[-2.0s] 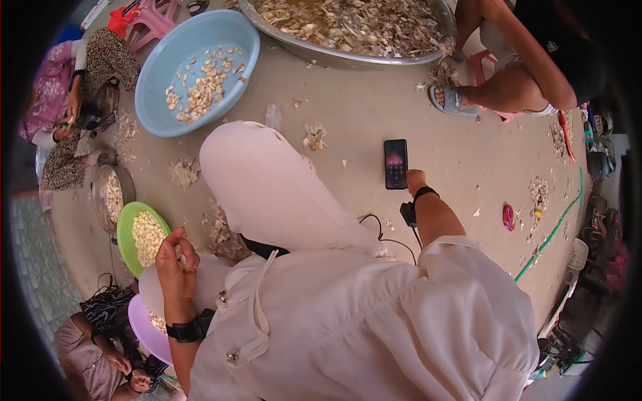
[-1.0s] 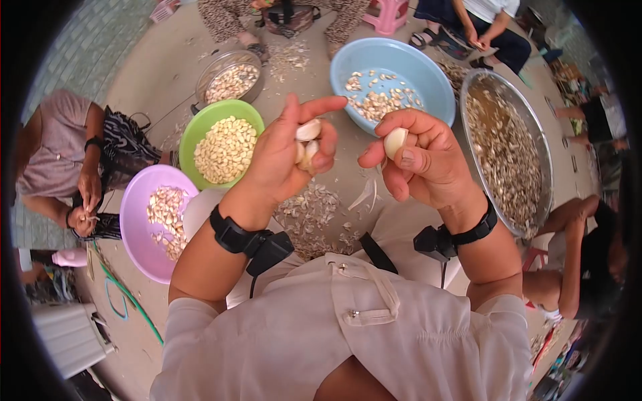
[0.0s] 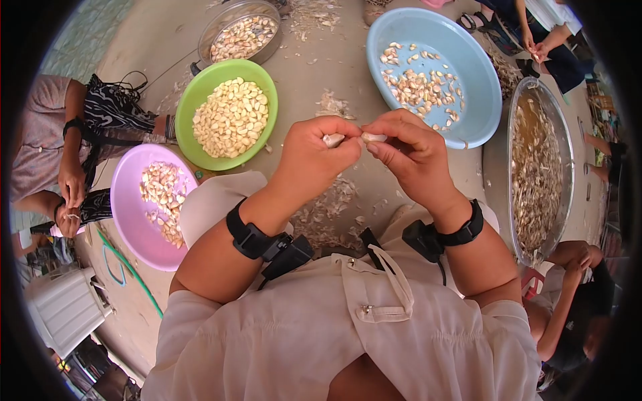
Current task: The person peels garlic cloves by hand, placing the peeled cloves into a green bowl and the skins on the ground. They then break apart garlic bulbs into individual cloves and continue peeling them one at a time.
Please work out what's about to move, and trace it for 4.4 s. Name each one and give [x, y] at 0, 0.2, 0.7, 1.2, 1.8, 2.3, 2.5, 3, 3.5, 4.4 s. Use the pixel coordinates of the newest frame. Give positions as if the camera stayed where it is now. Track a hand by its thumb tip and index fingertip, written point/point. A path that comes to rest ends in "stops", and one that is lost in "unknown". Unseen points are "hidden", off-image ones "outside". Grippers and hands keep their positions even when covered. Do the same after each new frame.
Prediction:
garlic clove: [373, 137] [383, 138] [383, 135] [387, 123] [376, 135] [377, 122] [376, 127] [371, 133] [371, 129] [383, 130]
handful of garlic cloves: [332, 140] [343, 139] [346, 138] [345, 133] [338, 139] [338, 134] [340, 139] [341, 140] [338, 131] [330, 138]
left hand: [357, 142]/[361, 138] [367, 142]/[369, 140] [367, 140]/[366, 139] [370, 128]/[370, 122] [359, 135]/[359, 135] [365, 131]/[364, 122] [364, 132]/[363, 123] [359, 137]/[354, 135] [359, 133]/[351, 133] [363, 143]/[363, 139]
right hand: [375, 147]/[369, 131] [381, 149]/[378, 132] [379, 142]/[375, 131] [385, 128]/[383, 114] [370, 143]/[370, 132] [380, 127]/[375, 117] [375, 135]/[371, 122] [372, 141]/[368, 128] [369, 137]/[367, 123] [388, 135]/[387, 115]

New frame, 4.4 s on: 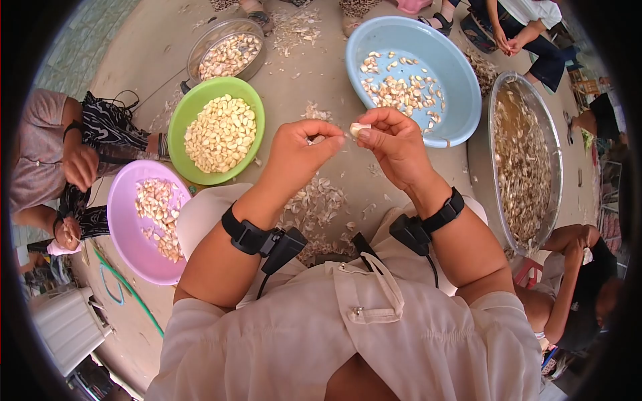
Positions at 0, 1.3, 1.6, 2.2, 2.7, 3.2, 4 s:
garlic clove: [358, 129] [356, 145] [356, 142] [366, 139] [373, 152] [348, 180] [343, 182]
handful of garlic cloves: [311, 141] [325, 155] [330, 153] [333, 143] [337, 145] hidden hidden
left hand: [341, 143]/[341, 139] [343, 151]/[346, 145] [343, 147]/[341, 144] [356, 149]/[356, 139] [361, 153]/[362, 155] [336, 181]/[336, 185] [333, 185]/[336, 185]
right hand: [364, 133]/[361, 116] [363, 147]/[360, 133] [359, 152]/[355, 131] [370, 144]/[366, 135] [377, 157]/[368, 145] [360, 179]/[343, 173] [349, 183]/[342, 181]

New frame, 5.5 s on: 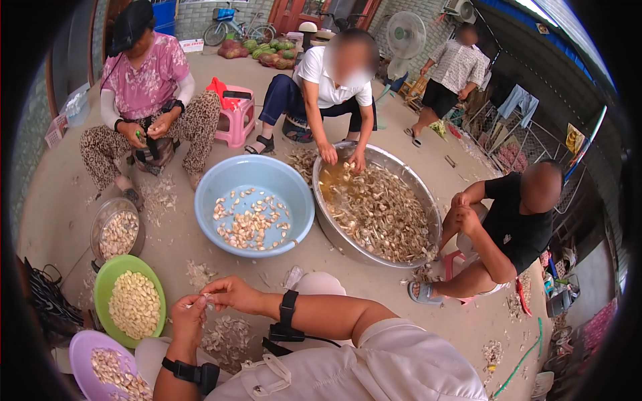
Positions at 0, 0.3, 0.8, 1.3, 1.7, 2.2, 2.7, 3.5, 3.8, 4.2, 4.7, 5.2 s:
handful of garlic cloves: [189, 306] [187, 305] [187, 305] [187, 304] [192, 305] [181, 301] [177, 303] [186, 307] [183, 305] [189, 307] [190, 308] [202, 316]
left hand: [204, 299]/[204, 299] [203, 302]/[204, 302] [203, 304]/[203, 305] [201, 306]/[198, 309] [205, 309]/[203, 310] [196, 299]/[195, 299] [191, 297]/[192, 300] [200, 304]/[201, 304] [196, 305]/[196, 304] [202, 304]/[201, 302] [203, 306]/[203, 308] [216, 317]/[214, 319]
right hand: [209, 298]/[201, 296] [210, 299]/[203, 296] [211, 300]/[203, 300] [209, 305]/[203, 305] [210, 308]/[206, 309] [209, 292]/[199, 290] [207, 295]/[197, 290] [206, 299]/[199, 295] [207, 296]/[199, 295] [207, 298]/[200, 296] [206, 302]/[201, 300] [209, 289]/[201, 285]

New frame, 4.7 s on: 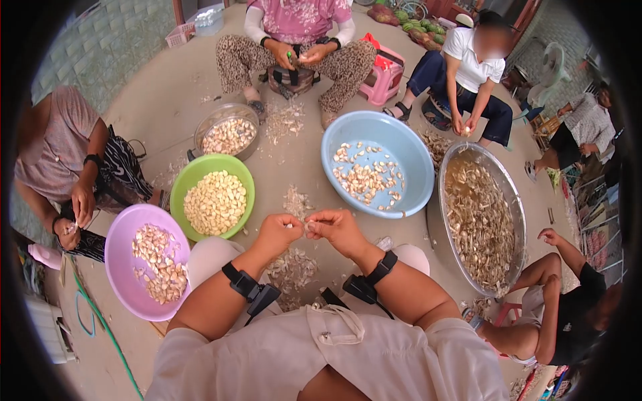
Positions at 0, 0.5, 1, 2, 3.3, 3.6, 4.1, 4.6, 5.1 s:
garlic clove: [308, 226] [318, 219] [322, 192] [311, 198] hidden hidden hidden hidden hidden
handful of garlic cloves: [289, 226] [295, 238] [293, 228] [288, 205] hidden hidden [288, 219] hidden hidden
garlic clove: hidden hidden hidden hidden hidden [300, 207] [311, 204] [327, 185] [309, 200]
left hand: [302, 230]/[302, 231] [310, 246]/[306, 246] [293, 192]/[298, 203] [308, 204]/[306, 201] [298, 197]/[302, 208] [298, 193]/[308, 200] [296, 201]/[303, 198] [307, 201]/[309, 203] [304, 201]/[304, 204]
right hand: [311, 226]/[306, 223] [322, 216]/[315, 209] [328, 194]/[318, 177] [317, 197]/[311, 191] [318, 203]/[312, 197] [296, 214]/[295, 203] [310, 207]/[312, 203] [334, 186]/[328, 179] [314, 206]/[312, 196]

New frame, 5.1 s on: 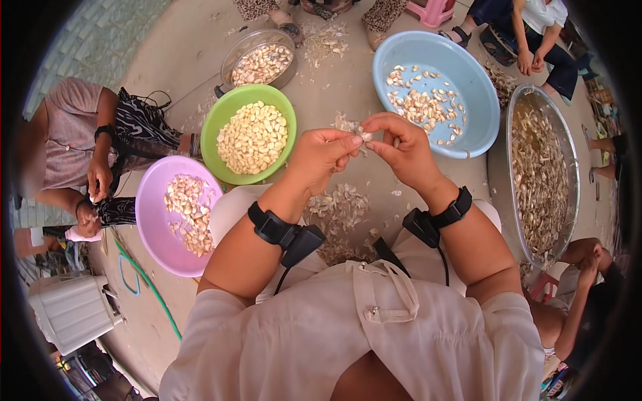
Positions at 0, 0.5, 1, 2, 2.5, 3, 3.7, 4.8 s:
left hand: [358, 139]/[358, 143] [351, 145]/[349, 148] [353, 142]/[353, 144] [357, 144]/[357, 143] [357, 144]/[358, 143] [347, 138]/[349, 141] [355, 154]/[356, 156] [371, 165]/[368, 160]
right hand: [371, 145]/[369, 132] [367, 150]/[367, 139] [369, 139]/[360, 130] [376, 147]/[371, 135] [370, 145]/[365, 133] [371, 137]/[359, 128] [365, 145]/[360, 133] [367, 140]/[357, 128]

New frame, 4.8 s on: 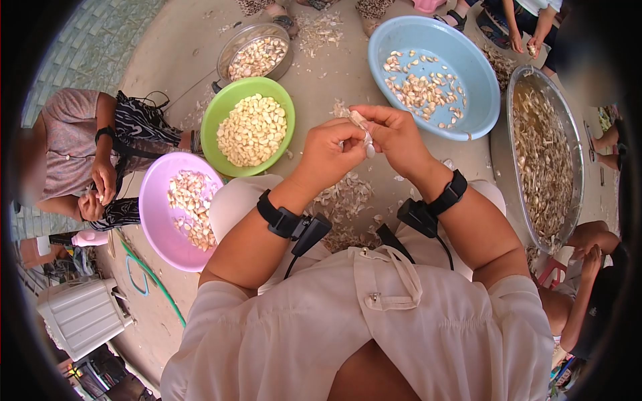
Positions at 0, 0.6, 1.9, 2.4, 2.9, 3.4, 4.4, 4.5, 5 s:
garlic clove: [359, 120] [360, 122] [371, 112] hidden hidden hidden hidden hidden hidden
left hand: [367, 147]/[364, 142] [354, 125]/[354, 117] [358, 149]/[357, 150] [327, 106]/[351, 114] [344, 106]/[359, 110] [339, 113]/[348, 111] [351, 135]/[352, 137] [349, 133]/[350, 136] [348, 130]/[348, 131]
right hand: [362, 122]/[351, 111] [362, 131]/[363, 121] [380, 106]/[368, 108] [361, 130]/[353, 127] [344, 156]/[347, 148] [362, 121]/[355, 117] [361, 129]/[356, 114] [357, 130]/[353, 111] [360, 123]/[345, 119]

